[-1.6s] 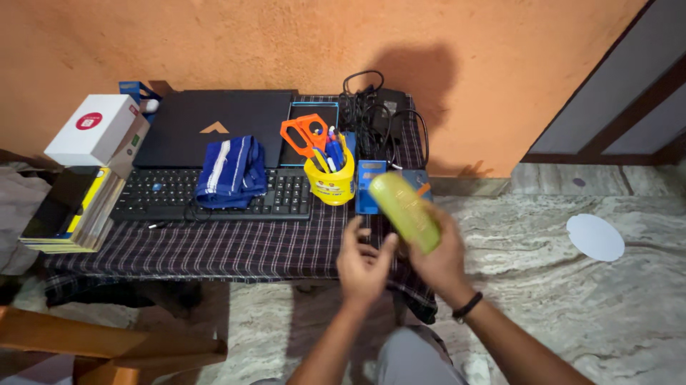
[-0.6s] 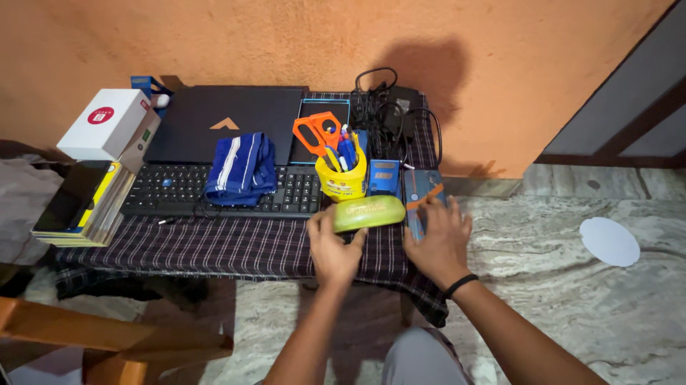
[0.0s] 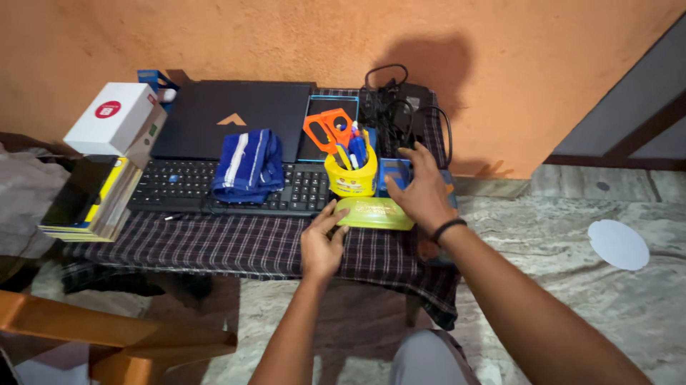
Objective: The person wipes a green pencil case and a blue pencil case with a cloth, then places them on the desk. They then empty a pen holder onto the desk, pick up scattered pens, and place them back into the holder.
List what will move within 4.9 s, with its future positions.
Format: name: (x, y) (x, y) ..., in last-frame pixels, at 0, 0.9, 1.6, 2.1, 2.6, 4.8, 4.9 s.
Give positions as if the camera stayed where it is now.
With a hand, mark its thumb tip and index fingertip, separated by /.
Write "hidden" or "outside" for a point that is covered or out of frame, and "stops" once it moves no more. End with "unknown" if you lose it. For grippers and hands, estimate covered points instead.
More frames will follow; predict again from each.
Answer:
left hand: (347, 227)/(346, 208) (348, 229)/(345, 207) (354, 232)/(339, 203) (344, 218)/(326, 200) (340, 220)/(333, 216) outside outside
right hand: (390, 181)/(404, 152) (397, 177)/(393, 158) (425, 216)/(441, 204) (422, 218)/(432, 201) (394, 234)/(404, 205) (347, 229)/(352, 216) (278, 251)/(279, 237)

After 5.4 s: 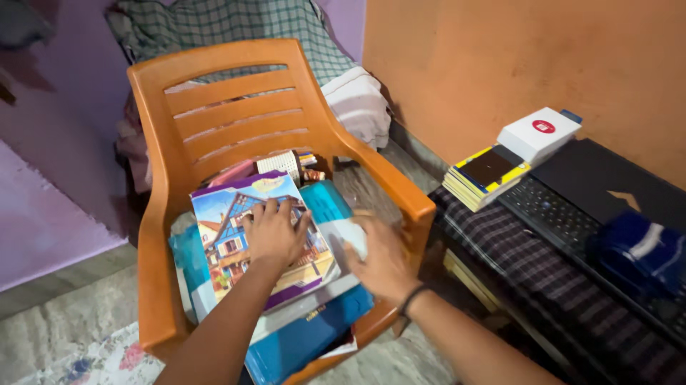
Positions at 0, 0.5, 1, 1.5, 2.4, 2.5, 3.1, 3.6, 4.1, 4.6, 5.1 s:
white hexagonal pen holder with brown rim: (280, 167) (285, 166) (290, 165) (305, 156) (630, 310) (673, 332) outside (685, 345) outside outside outside
large bunch of assorted pens: (307, 161) (307, 161) (307, 159) (314, 130) (649, 285) outside outside outside outside outside outside
small red and white tube: (313, 174) (313, 174) (309, 171) (311, 133) outside outside outside outside outside outside hidden
left hand: (308, 215)/(287, 204) (309, 172)/(267, 148) (305, 167)/(273, 159) (301, 144)/(296, 146) (649, 347)/(610, 280) outside/(652, 305) outside/(674, 307) (668, 358)/(649, 322) outside outside outside
right hand: (349, 245)/(355, 219) (317, 200)/(333, 189) (309, 176)/(315, 170) (312, 143)/(329, 133) (615, 289)/(666, 285) (657, 304)/outside (677, 342)/outside (652, 351)/outside (659, 353)/outside (671, 353)/outside (667, 350)/outside

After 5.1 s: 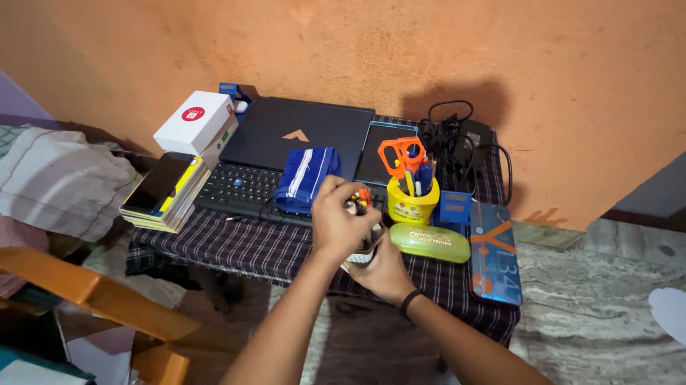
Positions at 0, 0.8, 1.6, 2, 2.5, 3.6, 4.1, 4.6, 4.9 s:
white hexagonal pen holder with brown rim: (364, 247) (362, 244) (355, 243) (356, 238) stops
large bunch of assorted pens: (359, 203) (359, 204) (322, 172) (259, 222) (282, 234) (279, 238) (275, 226) (275, 231) (275, 234)
small red and white tube: hidden hidden (314, 182) (243, 224) hidden (258, 231) stops
left hand: (369, 209)/(363, 187) (366, 205)/(358, 186) (310, 143)/(304, 133) (233, 202)/(229, 202) (249, 210)/(226, 210) (225, 252)/(219, 256) (262, 224)/(238, 242) (298, 246)/(256, 252) (298, 250)/(275, 246)

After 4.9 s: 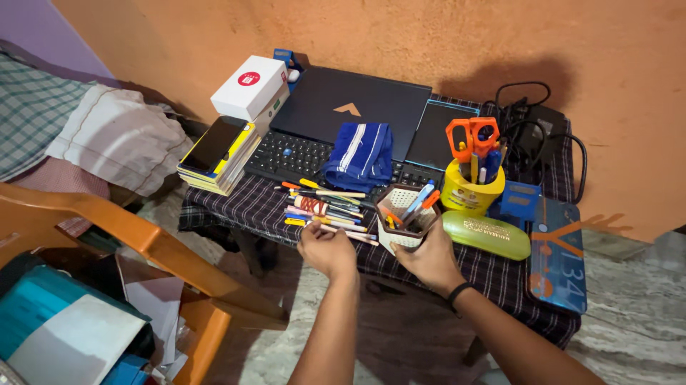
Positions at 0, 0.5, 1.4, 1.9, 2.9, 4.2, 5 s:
white hexagonal pen holder with brown rim: (404, 219) (405, 221) (408, 218) (423, 228) (402, 223) (415, 226) (400, 238)
small bunch of orange and light blue pens: (420, 202) (421, 206) (421, 203) (431, 195) (400, 190) (339, 192) (339, 192)
left hand: (342, 227)/(319, 220) (339, 211)/(314, 212) (378, 197)/(362, 190) (423, 209)/(428, 176) (397, 185)/(396, 171) (426, 211)/(422, 163) (385, 269)/(376, 210)
right hand: (395, 245)/(419, 208) (393, 245)/(421, 208) (393, 245)/(417, 211) (389, 247)/(415, 207) (393, 248)/(421, 206) (390, 253)/(415, 216) (385, 262)/(398, 217)

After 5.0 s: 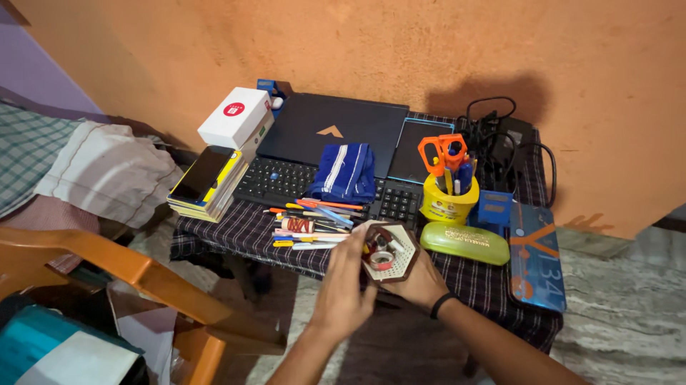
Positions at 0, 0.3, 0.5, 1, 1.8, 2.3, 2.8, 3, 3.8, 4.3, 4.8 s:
flat blue pencil case with orange Y: (536, 256) (536, 256) (536, 256) (536, 256) (536, 256) (536, 256) (521, 243) (523, 242) (537, 262) stops
white hexagonal pen holder with brown rim: (386, 252) (376, 237) (370, 208) (360, 224) (352, 205) (367, 225) (395, 280) (411, 293) (415, 281) (435, 265) (439, 259)
clump of small red and white stationery bits: (379, 255) (372, 250) (373, 227) (379, 236) (386, 250) stops
left hand: (373, 284)/(359, 228) (382, 262)/(361, 200) (378, 238)/(350, 180) (388, 241)/(403, 220) (383, 234)/(399, 210) (361, 238)/(356, 193) (422, 298)/(350, 257) (437, 315)/(369, 270) (443, 311)/(376, 254) (373, 279)/(336, 262) (303, 223)/(276, 230)
right hand: (373, 277)/(383, 233) (376, 270)/(392, 231) (396, 246)/(396, 228) (419, 236)/(406, 222) (409, 244)/(403, 226) (406, 260)/(402, 237) (515, 258)/(543, 252) (509, 263)/(533, 248) (408, 320)/(428, 261) (426, 290)/(454, 246) (430, 286)/(453, 247)

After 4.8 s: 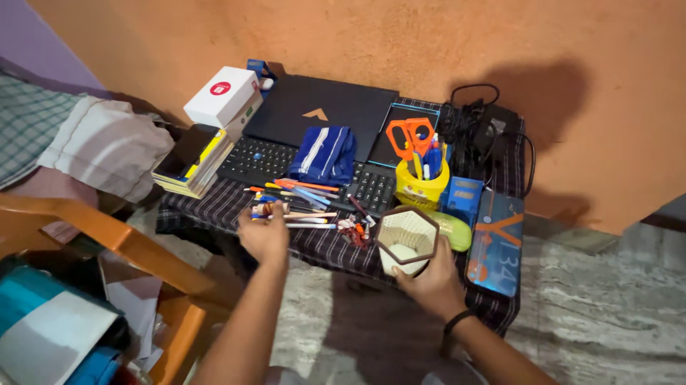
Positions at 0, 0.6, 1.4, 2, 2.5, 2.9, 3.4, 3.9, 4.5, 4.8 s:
white hexagonal pen holder with brown rim: (406, 242) (400, 239) (419, 242) (413, 237) (412, 235) (422, 243) (422, 243) hidden hidden hidden
small red and white tube: (270, 209) (272, 201) (346, 226) (417, 250) (416, 247) (421, 253) hidden hidden hidden hidden
thin pale pink pen: hidden hidden hidden (348, 307) (348, 307) (348, 307) (348, 307) (348, 307) (334, 287) (312, 278)
left hand: (280, 204)/(253, 210) (276, 198)/(261, 201) (414, 215)/(404, 197) (331, 280)/(322, 277) (352, 286)/(340, 281) (359, 295)/(339, 290) (357, 296)/(345, 296) (359, 310)/(356, 306) (346, 316)/(342, 312) (339, 293)/(334, 293)
right hand: (396, 267)/(420, 231) (391, 263)/(414, 229) (400, 266)/(424, 222) (404, 261)/(422, 224) (402, 263)/(426, 224) (408, 291)/(448, 263) (368, 326)/(376, 318) (368, 304)/(371, 289) (368, 296)/(371, 284) (351, 287)/(352, 276)

